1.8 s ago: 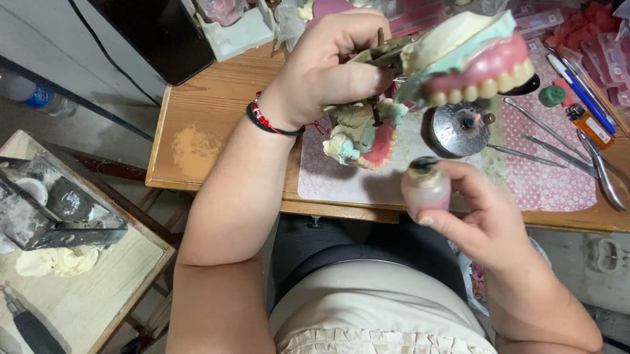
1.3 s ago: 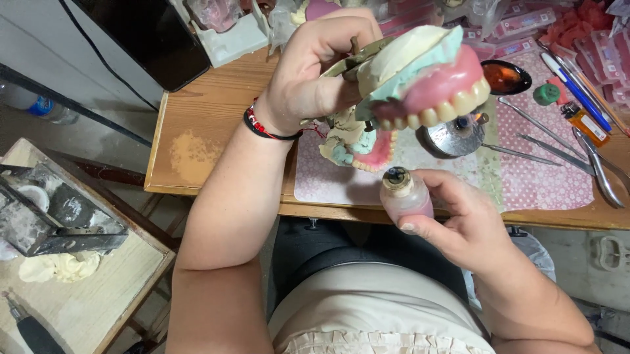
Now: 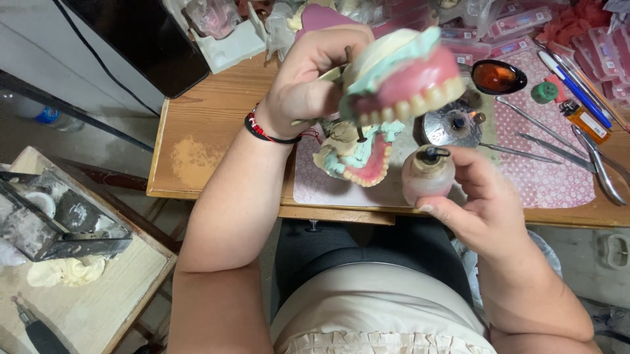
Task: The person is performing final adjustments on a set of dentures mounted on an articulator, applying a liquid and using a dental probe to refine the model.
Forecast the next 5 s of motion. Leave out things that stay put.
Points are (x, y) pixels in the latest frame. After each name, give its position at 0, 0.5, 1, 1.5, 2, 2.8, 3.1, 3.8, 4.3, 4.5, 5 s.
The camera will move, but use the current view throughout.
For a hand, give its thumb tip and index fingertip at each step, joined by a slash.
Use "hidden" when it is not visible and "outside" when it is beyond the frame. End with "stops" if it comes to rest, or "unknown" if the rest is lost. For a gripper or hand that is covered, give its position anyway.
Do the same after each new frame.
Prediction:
metal articulator with dentures: (369, 103) (357, 113) (364, 106) (371, 124) (347, 166) (335, 189) (332, 191) (325, 194) (325, 195) (327, 196) (334, 192)
plastic torch bottle with pink liquid: (427, 178) (430, 187) (437, 188) (407, 188) (424, 181) (419, 179) (414, 182) (407, 196) (403, 189) (395, 196) (401, 195)
left hand: (358, 95)/(345, 88) (339, 93)/(351, 88) (323, 89)/(359, 28) (359, 139)/(348, 79) (349, 189)/(319, 114) (322, 188)/(317, 178) (318, 191)/(315, 181) (314, 186)/(311, 184) (312, 184)/(313, 182) (315, 184)/(314, 183) (325, 189)/(320, 182)
right hand: (425, 207)/(437, 155) (424, 214)/(442, 164) (426, 215)/(446, 161) (396, 212)/(408, 160) (420, 210)/(433, 155) (414, 208)/(427, 156) (412, 210)/(422, 160) (406, 224)/(413, 172) (400, 221)/(411, 165) (394, 223)/(398, 174) (400, 223)/(407, 173)

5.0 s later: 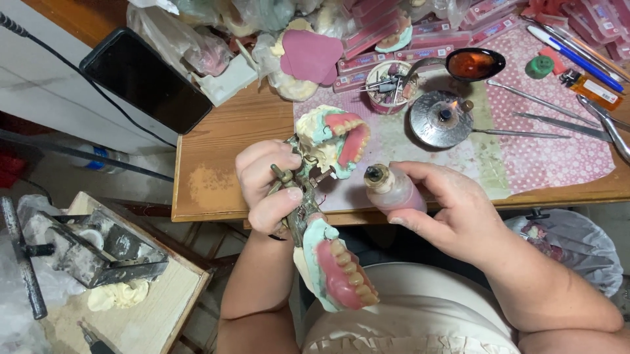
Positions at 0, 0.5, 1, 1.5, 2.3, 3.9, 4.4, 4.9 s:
metal articulator with dentures: (308, 197) (309, 196) (315, 189) (314, 180) (296, 147) (363, 135) (341, 172) (364, 147)
plastic torch bottle with pink liquid: (392, 191) (398, 195) (427, 171) (419, 177) (421, 175) hidden outside outside
left hand: (302, 195)/(292, 189) (312, 208)/(292, 191) (305, 202)/(297, 182) (314, 192)/(295, 163) (288, 154)/(281, 103) (347, 135)/(370, 76) (326, 172)/(367, 108) (345, 156)/(367, 87)
right hand: (394, 218)/(395, 169) (399, 225)/(399, 173) (424, 202)/(439, 144) (416, 204)/(427, 153) (421, 206)/(430, 153) unknown

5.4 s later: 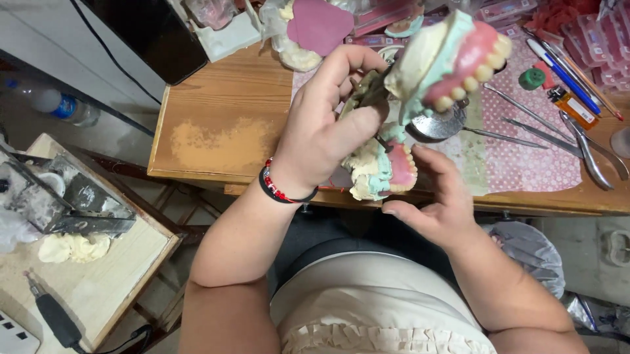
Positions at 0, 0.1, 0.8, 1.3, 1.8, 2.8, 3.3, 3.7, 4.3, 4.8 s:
metal articulator with dentures: (394, 106) (390, 107) (386, 157) (342, 147) (373, 100) (383, 87) stops
thin metal dental probe: (505, 138) (505, 138) (505, 138) (505, 138) (507, 135) (510, 127) (507, 125) (507, 126) stops
left hand: (378, 114)/(382, 69) (377, 108)/(380, 71) (372, 172)/(378, 111) (331, 140)/(343, 107) (368, 106)/(367, 48) (377, 76)/(372, 77) (382, 85)/(375, 77) (383, 87)/(376, 79) (382, 86)/(375, 81) (380, 84)/(374, 84)
right hand: (390, 211)/(420, 150) (386, 213)/(413, 146) (440, 218)/(451, 127) (434, 191)/(448, 130) (529, 156)/(523, 143) (507, 121)/(489, 114) (508, 118)/(498, 117) (508, 120)/(497, 119) stops

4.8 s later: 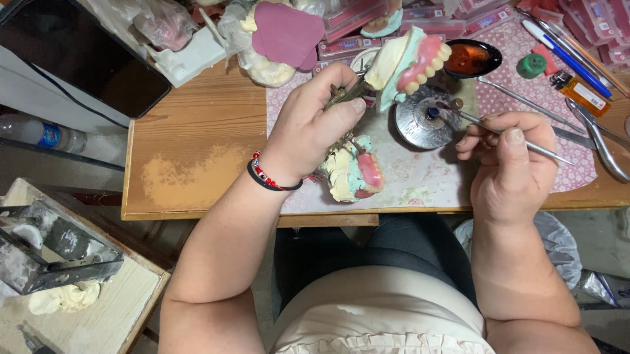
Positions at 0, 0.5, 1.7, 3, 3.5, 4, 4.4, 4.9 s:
metal articulator with dentures: (366, 110) (369, 112) (378, 122) (376, 124) (355, 121) (342, 120) (351, 122) (342, 124)
plastic torch bottle with pink liquid: outside outside outside outside outside outside outside (396, 189)
thin metal dental probe: (510, 138) (505, 136) (398, 208) (420, 198) (492, 135) (491, 143) stops
left hand: (358, 103)/(351, 102) (360, 105)/(352, 103) (365, 120)/(358, 108) (365, 123)/(359, 107) (353, 112)/(352, 103) (339, 109)/(346, 87) (340, 117)/(343, 92) (334, 118)/(335, 90)
right hand: (510, 130)/(497, 125) (507, 130)/(494, 126) (389, 214)/(380, 200) (417, 204)/(402, 195) (506, 142)/(504, 135) outside (628, 117)/outside (383, 224)/(392, 169)

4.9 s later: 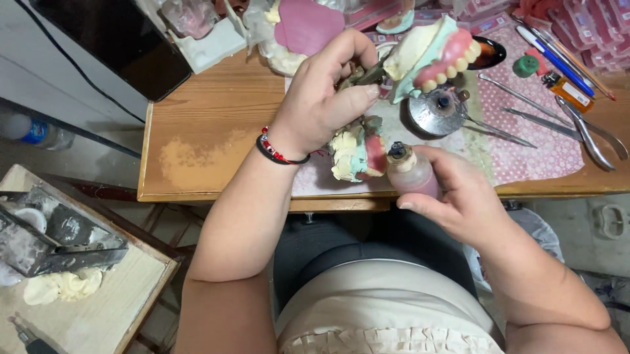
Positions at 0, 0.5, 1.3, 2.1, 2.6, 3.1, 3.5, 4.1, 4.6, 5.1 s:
metal articulator with dentures: (379, 98) (384, 96) (377, 108) (422, 188) (406, 213) (344, 47) (338, 56) (336, 73) (337, 71) (330, 75)
plastic torch bottle with pink liquid: (411, 173) (485, 171) outside outside outside outside (513, 140) (401, 151) (401, 153) (397, 163)
left hand: (374, 91)/(373, 68) (375, 90)/(374, 64) (377, 99)/(390, 64) (426, 164)/(433, 116) (397, 206)/(384, 208) (339, 68)/(346, 22) (325, 61)/(315, 9) (323, 67)/(325, 21) (324, 74)/(329, 31) (314, 73)/(339, 45)
right hand: (403, 203)/(410, 152) (476, 194)/(486, 150) outside (444, 246)/(463, 147) (486, 218)/(462, 144) (623, 111)/outside (492, 164)/(509, 146) (392, 179)/(402, 133) (391, 181)/(403, 137) (390, 193)/(400, 147)

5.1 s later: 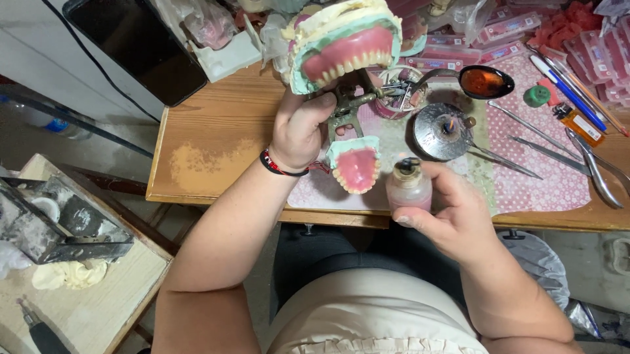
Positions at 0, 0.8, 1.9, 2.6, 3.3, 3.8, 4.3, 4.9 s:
metal articulator with dentures: (349, 98) (357, 107) (382, 131) (380, 134) stops
plastic torch bottle with pink liquid: (408, 187) outside hidden hidden hidden hidden hidden hidden
long metal wax tool with spoon tip: (534, 129) (534, 129) hidden (474, 185) (478, 177) (480, 176) (479, 168) (479, 165)
left hand: (334, 95)/(360, 71) (359, 120)/(352, 81) (378, 144)/(364, 103) (378, 145)/(361, 105) (376, 148)/(359, 106) (377, 151)/(350, 100) stops
right hand: (399, 214)/(412, 170) outside (578, 148)/(576, 127) (426, 183)/(446, 182) (428, 178)/(448, 177) (431, 176)/(454, 175) (434, 174)/(456, 169) (433, 173)/(455, 167)

